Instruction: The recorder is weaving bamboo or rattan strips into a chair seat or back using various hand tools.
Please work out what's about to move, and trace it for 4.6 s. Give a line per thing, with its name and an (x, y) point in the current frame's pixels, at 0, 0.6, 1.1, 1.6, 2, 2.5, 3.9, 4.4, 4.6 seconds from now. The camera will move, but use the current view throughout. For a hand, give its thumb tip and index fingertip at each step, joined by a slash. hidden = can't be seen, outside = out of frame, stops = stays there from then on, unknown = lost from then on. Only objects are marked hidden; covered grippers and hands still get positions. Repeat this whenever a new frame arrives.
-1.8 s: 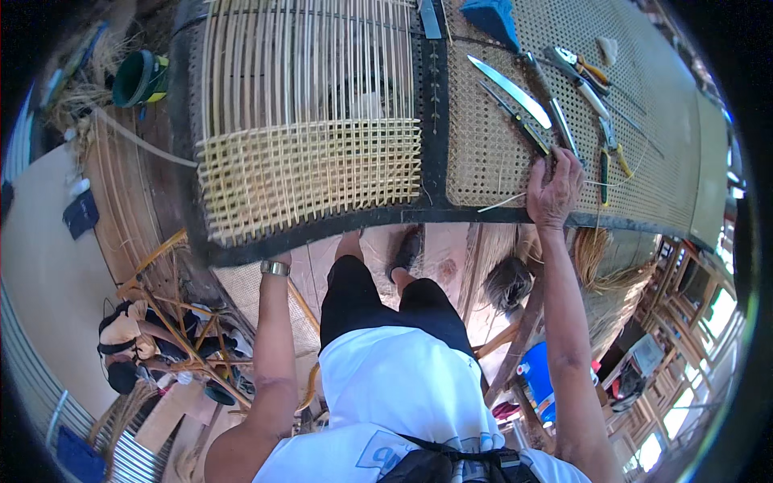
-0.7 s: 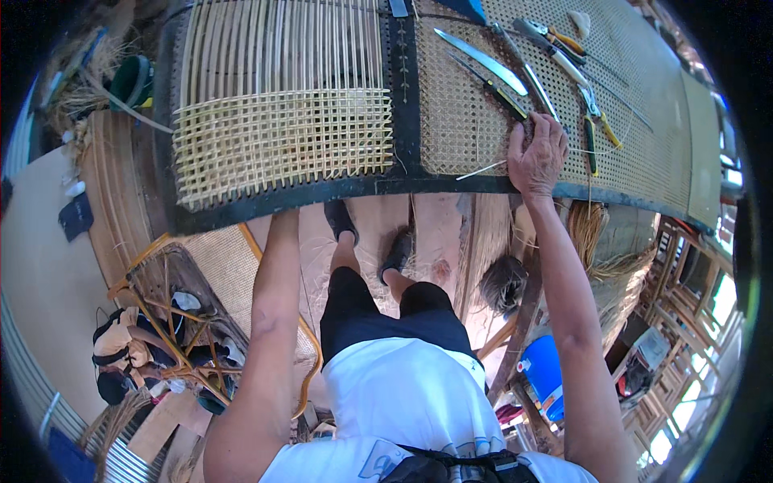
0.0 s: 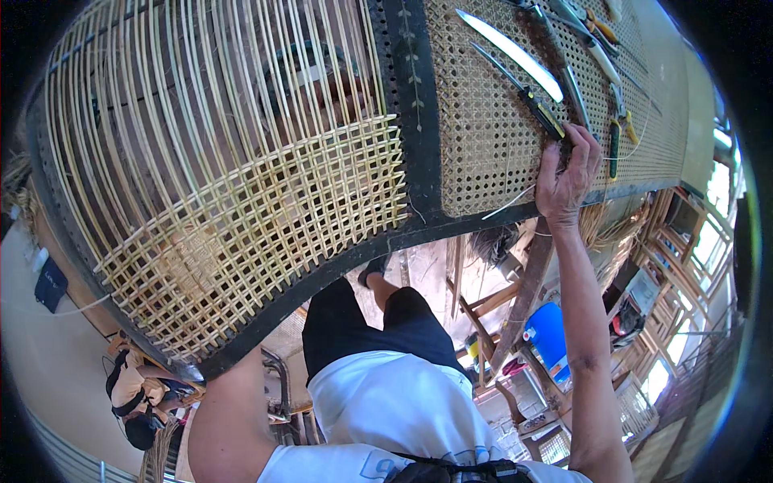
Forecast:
thin rattan strip: hidden hidden hidden hidden hidden hidden (402, 206) (386, 214) (351, 83)

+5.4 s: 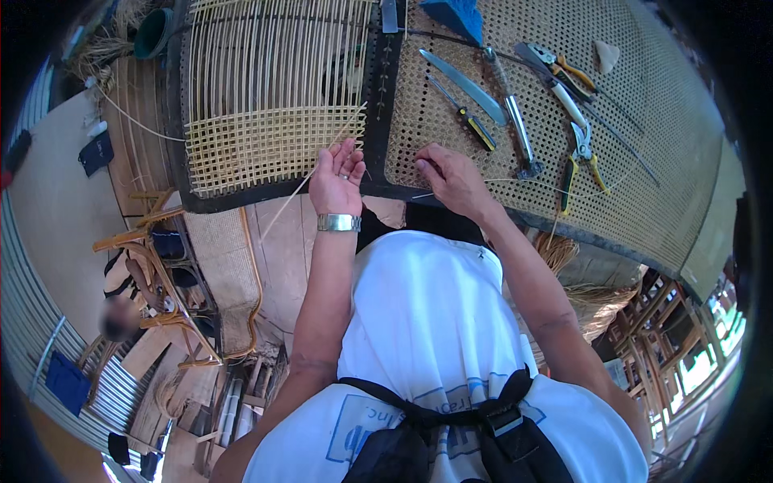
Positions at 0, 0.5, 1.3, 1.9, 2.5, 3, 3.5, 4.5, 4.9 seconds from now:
thin rattan strip: (307, 179) (319, 159) (381, 179) (347, 134) (329, 168) (323, 158) (318, 163) (376, 142) (412, 116)
small metal knife blade: (389, 16) (389, 16) (389, 16) (389, 16) (389, 16) (389, 16) (389, 16) (389, 16) outside
left hand: (319, 151)/(337, 147) (307, 170)/(317, 160) (375, 130)/(388, 144) (330, 153)/(325, 167) (314, 182)/(313, 193) (311, 178)/(308, 186) (305, 179)/(301, 189) (386, 24)/(372, 23) (391, 8)/(366, 7)
right hand: (422, 166)/(420, 162) (423, 149)/(424, 145) (379, 196)/(375, 205) (423, 134)/(422, 136) (351, 270)/(345, 262) (446, 102)/(455, 83) (444, 95)/(449, 77) (381, 204)/(372, 197) (436, 152)/(433, 148)

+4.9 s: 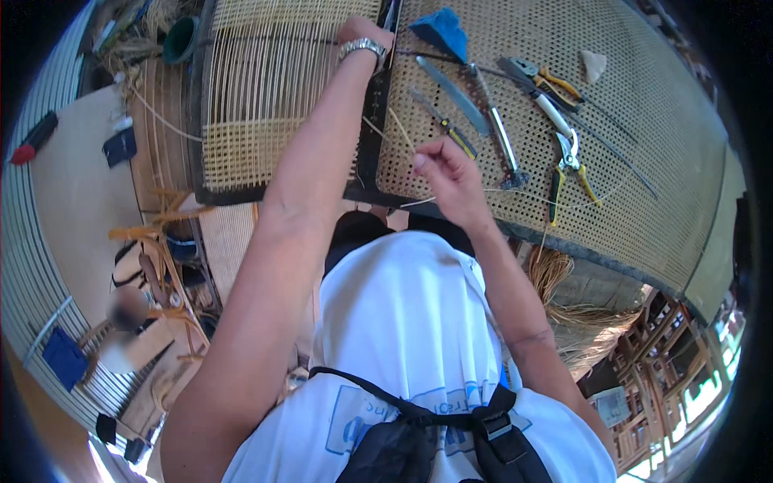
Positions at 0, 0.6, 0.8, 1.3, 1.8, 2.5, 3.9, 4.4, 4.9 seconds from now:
thin rattan strip: (402, 130) (355, 149) (363, 164) (318, 197) (387, 95) (364, 114) (346, 138) (328, 163) (332, 153)
small metal knife blade: (389, 17) (332, 122) (341, 120) (291, 197) (323, 180) (360, 162) (325, 169) (277, 245) hidden
left hand: (387, 31)/(366, 30) (348, 127)/(348, 147) (366, 131)/(365, 142) (314, 210)/(314, 211) (394, 156)/(392, 160) (366, 154)/(370, 159) (337, 153)/(330, 165) (285, 230)/(281, 242) (331, 166)/(318, 167)
right hand: (416, 160)/(414, 157) (346, 220)/(335, 211) (358, 241)/(352, 237) (314, 180)/(298, 151) (425, 39)/(417, 37) (371, 103)/(371, 99) (373, 114)/(347, 102) (378, 113)/(357, 102) (535, 114)/(542, 101)

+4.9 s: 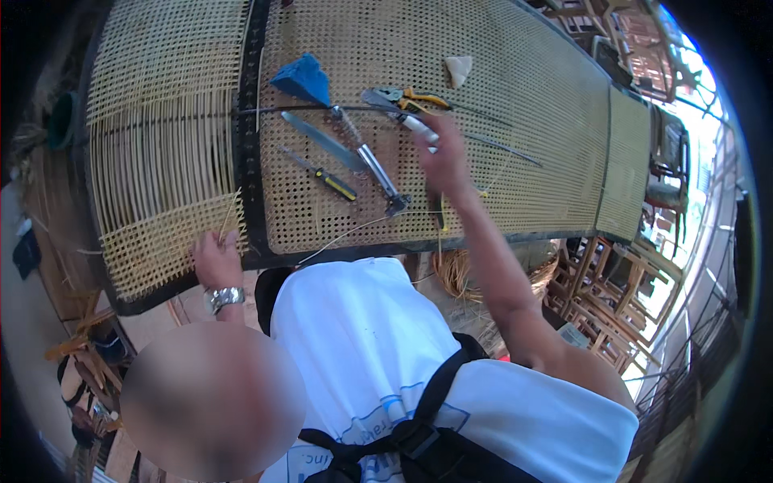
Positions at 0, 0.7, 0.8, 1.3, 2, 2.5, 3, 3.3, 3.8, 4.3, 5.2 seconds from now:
thin rattan strip: (227, 215) (237, 201) (237, 198) (224, 239) (238, 195) (223, 242) (221, 254) (221, 260) (235, 210) (226, 218) (261, 171)
small metal knife blade: hidden hidden hidden (199, 279) (175, 278) (207, 266) hidden hidden hidden hidden (240, 224)
whitish wax chunk: (458, 69) (513, 102) (491, 92) (243, 191) (222, 225) (272, 283) (243, 240) (226, 211) (388, 134) (398, 128) (398, 128)
left hand: (229, 229)/(217, 232) (229, 211)/(220, 226) (231, 211)/(221, 224) (217, 272)/(215, 276) (190, 275)/(199, 278) (220, 268)/(235, 270) (236, 329)/(248, 340) (222, 276)/(232, 282) (222, 202)/(227, 200) (204, 259)/(199, 255) (242, 223)/(250, 226)
right hand: (419, 134)/(424, 119) (520, 105)/(509, 87) (499, 106)/(477, 90) (266, 187)/(259, 169) (227, 209)/(242, 202) (283, 271)/(284, 256) (257, 182)/(257, 179) (246, 210)/(231, 205) (381, 128)/(409, 116) (311, 133)/(311, 115) (270, 156)/(270, 153)

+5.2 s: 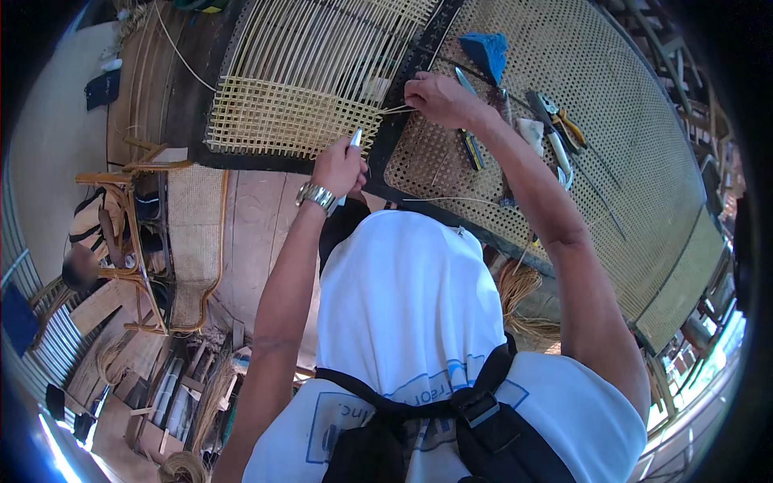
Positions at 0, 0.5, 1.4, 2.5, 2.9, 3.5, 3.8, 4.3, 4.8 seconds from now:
thin rattan strip: (396, 110) (389, 109) (376, 107) (377, 122) (371, 119) (347, 138) (340, 137) (363, 124) (362, 127)
small metal knife blade: (353, 147) (361, 143) (366, 123) (362, 139) (360, 130) (322, 176) (321, 154) (353, 137) (352, 132)
left hand: (357, 146)/(361, 154) (363, 133)/(369, 146) (367, 124)/(361, 132) (366, 131)/(370, 144) (357, 131)/(362, 138) (331, 166)/(320, 180) (330, 145)/(321, 157) (355, 142)/(354, 145) (357, 135)/(350, 138)
right hand: (411, 101)/(411, 99) (399, 95)/(401, 93) (382, 99)/(375, 90) (370, 99)/(370, 92) (371, 111)/(364, 102) (363, 118)/(356, 105) (346, 134)/(342, 129) (368, 110)/(368, 107) (364, 121)/(362, 117)

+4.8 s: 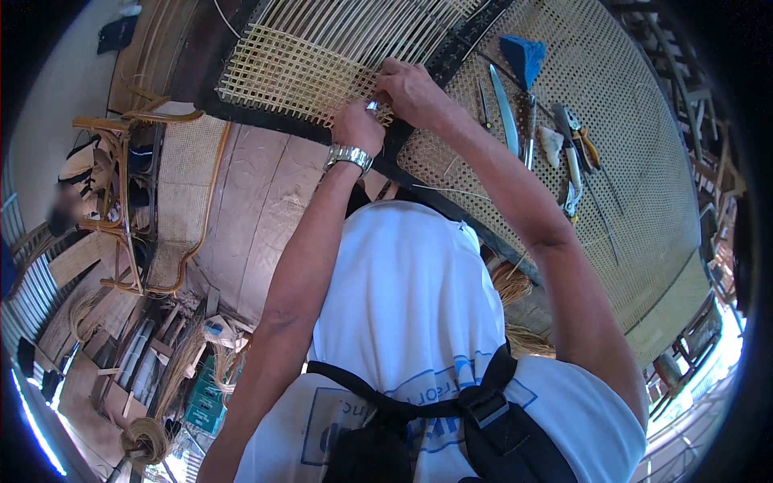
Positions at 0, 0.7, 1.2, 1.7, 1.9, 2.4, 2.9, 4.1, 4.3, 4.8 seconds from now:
thin rattan strip: (383, 104) (368, 103) (385, 96) (394, 89) (387, 93) (410, 92) (408, 92) (340, 113) (342, 112) (330, 116)
small metal knife blade: (371, 107) (260, 154) (351, 104) (356, 105) (358, 113) (380, 114) (348, 126) (279, 150) stops
left hand: (376, 111)/(368, 113) (282, 142)/(269, 151) (355, 112)/(343, 108) (358, 113)/(345, 113) (358, 119)/(346, 118) (388, 120)/(376, 119) (355, 124)/(344, 125) (289, 147)/(280, 148) stops
right hand: (387, 98)/(385, 93) (420, 148)/(431, 123) (409, 93)/(408, 93) (413, 82)/(412, 85) (399, 90)/(403, 94) (416, 85)/(434, 88) (414, 95)/(420, 86) (425, 115)/(428, 94) (414, 110)/(416, 91) (407, 95)/(407, 88)

